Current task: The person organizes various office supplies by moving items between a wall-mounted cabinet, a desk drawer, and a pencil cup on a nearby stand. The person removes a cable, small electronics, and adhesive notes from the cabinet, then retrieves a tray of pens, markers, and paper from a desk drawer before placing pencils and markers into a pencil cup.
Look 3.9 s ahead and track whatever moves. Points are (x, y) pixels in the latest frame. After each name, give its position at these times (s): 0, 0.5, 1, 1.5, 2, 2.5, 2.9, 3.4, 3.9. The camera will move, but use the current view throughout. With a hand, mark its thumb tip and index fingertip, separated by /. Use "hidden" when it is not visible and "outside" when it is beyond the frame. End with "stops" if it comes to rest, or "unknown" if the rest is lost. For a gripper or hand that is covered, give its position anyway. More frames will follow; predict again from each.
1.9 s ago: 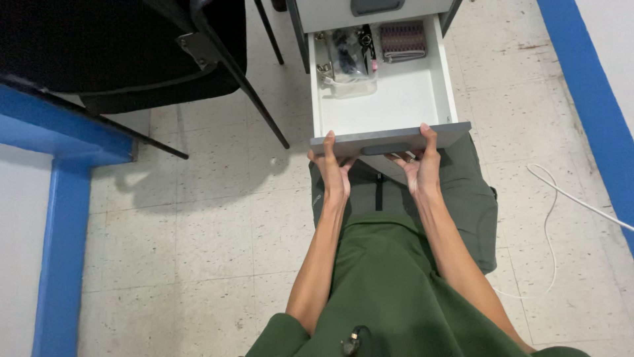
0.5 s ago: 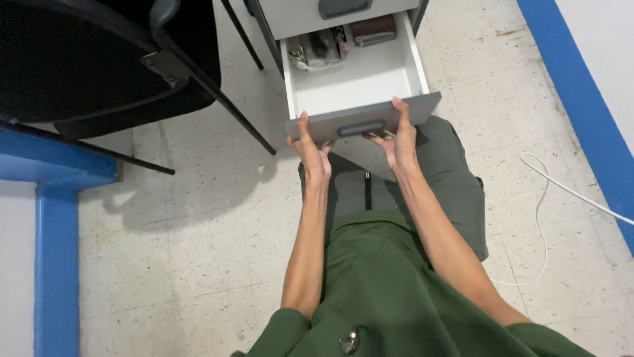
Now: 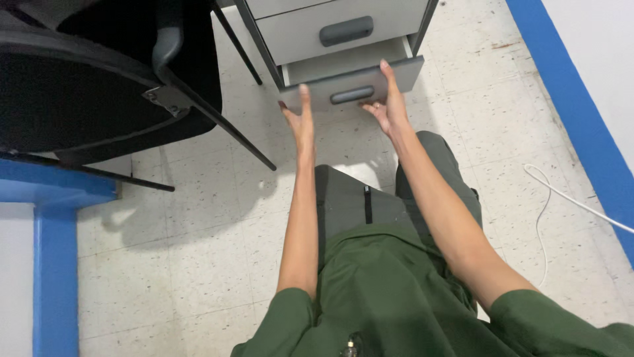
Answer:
grey-fronted drawer with small accessories: (350, 79) (346, 67) (339, 71) hidden hidden hidden hidden hidden hidden
grey-fronted white stationery drawer: (344, 30) (344, 30) (346, 29) (364, 65) (365, 67) (362, 68) (367, 91) (388, 120) outside
left hand: (298, 92)/(279, 104) (317, 72)/(263, 68) (321, 80)/(272, 83) (270, 136)/(282, 109) (281, 119)/(281, 107) (294, 108)/(284, 90) (291, 76)/(284, 78) (322, 199)/(291, 155) (219, 141)/(163, 46)
right hand: (386, 67)/(377, 72) (369, 70)/(368, 74) (358, 25)/(349, 28) (384, 120)/(383, 132) (391, 124)/(375, 129) (445, 37)/(460, 23) (428, 60)/(427, 54) (494, 121)/(478, 85) outside

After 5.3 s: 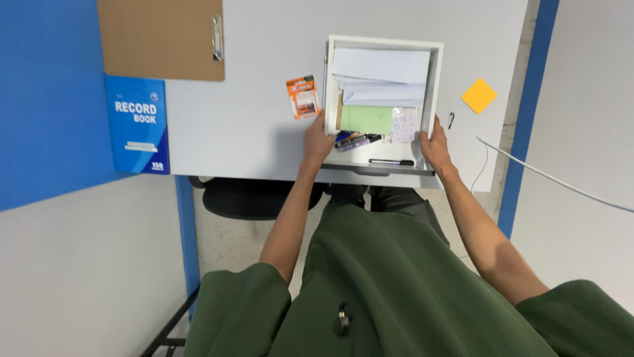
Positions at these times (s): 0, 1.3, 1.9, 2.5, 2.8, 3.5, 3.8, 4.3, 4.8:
stack of white envelopes: (380, 77) (377, 73) (405, 57) (485, 41) (482, 45) (488, 50) stops
light green notepad: (365, 119) (365, 119) (365, 119) (369, 114) (371, 111) (396, 96) (417, 94) (371, 84) (361, 92)
left hand: (329, 133)/(324, 106) (358, 105)/(342, 86) (359, 115)/(331, 91) (365, 141)/(361, 93) (364, 133)/(360, 92) (402, 122)/(374, 93) (404, 114)/(375, 91) (351, 81)/(350, 74) (343, 89)/(344, 83)
right hand: (422, 131)/(434, 109) (413, 64)/(413, 74) (440, 59)/(439, 62) (508, 48)/(499, 47) (498, 57)/(493, 62) (399, 99)/(396, 93) (420, 96)/(418, 92) (379, 141)/(368, 117) (361, 148)/(353, 123)

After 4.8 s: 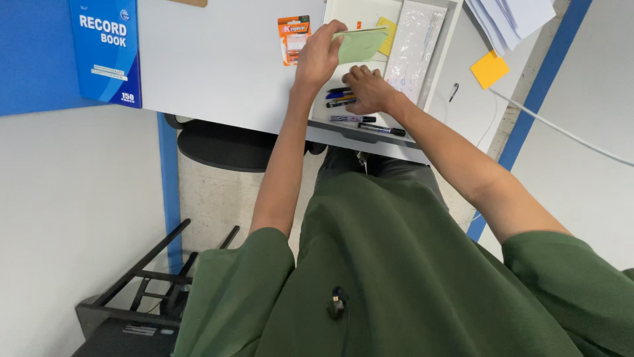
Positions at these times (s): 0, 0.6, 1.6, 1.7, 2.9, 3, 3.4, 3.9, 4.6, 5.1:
light green notepad: (359, 45) (365, 68) (347, 129) hidden hidden hidden hidden hidden hidden hidden
bunch of markers: (349, 111) (362, 96) (384, 185) (366, 220) outside outside outside outside outside outside
bunch of yellow, blue and black ballpoint pens: (341, 97) (358, 94) (381, 147) (368, 173) outside outside outside outside outside outside
left hand: (339, 37)/(341, 30) (347, 49)/(353, 42) (369, 137)/(366, 130) (353, 152)/(352, 147) outside outside outside outside outside outside
right hand: (351, 110)/(347, 81) (367, 112)/(370, 108) (357, 122)/(358, 111) (345, 143)/(341, 132) outside outside outside outside outside outside

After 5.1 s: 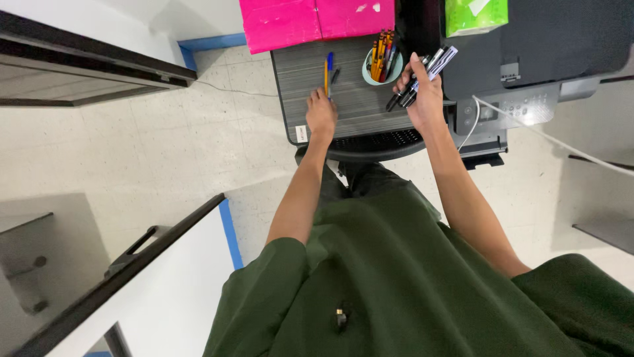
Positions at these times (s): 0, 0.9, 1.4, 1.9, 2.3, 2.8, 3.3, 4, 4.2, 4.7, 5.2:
bunch of markers: (424, 77) (382, 108) (390, 63) (408, 17) (405, 45) (317, 78) (319, 73) (319, 79) stops
light blue mesh pencil cup: (382, 67) (382, 67) (382, 67) (383, 65) (380, 63) (380, 63) (376, 60) (375, 60) (382, 61) (373, 65) (332, 71)
bunch of yellow pencils and pens: (382, 57) (382, 57) (382, 57) (381, 50) (381, 50) (381, 50) (381, 50) (381, 50) (379, 49) (381, 60) (399, 38)
left hand: (332, 101)/(321, 89) (368, 100)/(380, 103) (358, 56)/(384, 75) (383, 50)/(375, 17) (380, 56)/(363, 28) (327, 95)/(317, 93) (325, 93)/(306, 83) (361, 84)/(352, 42) (374, 89)/(367, 41) (368, 93)/(361, 44) (333, 97)/(320, 51)
right hand: (416, 57)/(412, 70) (364, 90)/(369, 93) (371, 54)/(396, 38) outside (395, 26)/(407, 19) (344, 75)/(351, 67) (379, 63)/(405, 38) (371, 65)/(385, 56) (369, 62)/(385, 62) (368, 62)/(378, 59) (387, 33)/(391, 39)

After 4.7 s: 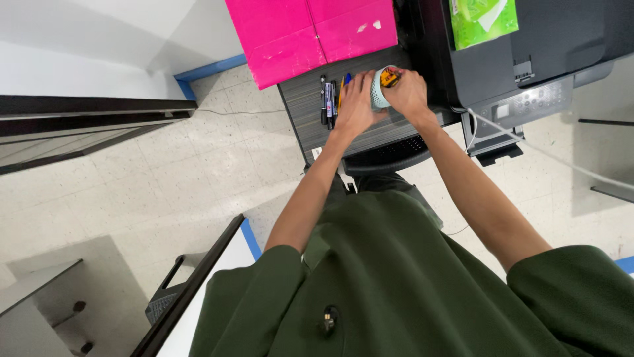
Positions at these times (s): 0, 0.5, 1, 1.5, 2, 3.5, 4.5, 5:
bunch of markers: (328, 101) (328, 101) (328, 101) (328, 101) (328, 101) (328, 98) (344, 97) (357, 96)
light blue mesh pencil cup: (386, 87) (346, 98) (357, 93) (363, 84) (367, 79) (297, 106) (338, 103) (346, 105)
bunch of yellow pencils and pens: (391, 78) (409, 57) (385, 93) (390, 92) stops
small white and black eraser: hidden (339, 95) hidden hidden hidden (364, 74) stops
left hand: (384, 113)/(372, 69) (350, 122)/(332, 81) (357, 115)/(345, 74) (365, 93)/(371, 61) (369, 101)/(350, 72) (308, 122)/(277, 92) (340, 129)/(323, 83) (353, 131)/(337, 82)
right hand: (379, 83)/(388, 77) (396, 55)/(400, 59) (378, 85)/(386, 92) (396, 85)/(406, 85) (402, 97)/(415, 84) (320, 108)/(336, 94) (353, 89)/(360, 63) (351, 103)/(360, 87)

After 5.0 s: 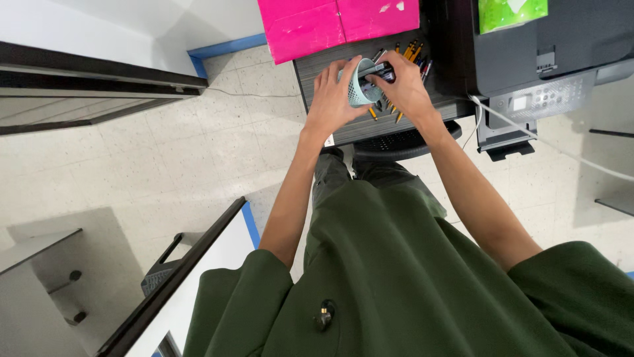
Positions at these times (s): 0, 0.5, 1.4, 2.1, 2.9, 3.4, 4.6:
bunch of markers: (374, 74) (378, 79) (338, 86) stops
light blue mesh pencil cup: (363, 82) (368, 83) (341, 91) stops
left hand: (367, 108)/(357, 56) (372, 108)/(362, 59) (360, 105)/(318, 82) (339, 87)/(337, 67) (380, 116)/(369, 108) (400, 109)/(397, 93) (393, 95)/(386, 81)
right hand: (368, 79)/(380, 63) (379, 69)/(389, 65) (345, 77)/(348, 70) (353, 78)/(361, 69) (412, 97)/(424, 98) (413, 91)/(427, 94) (409, 83)/(406, 81)

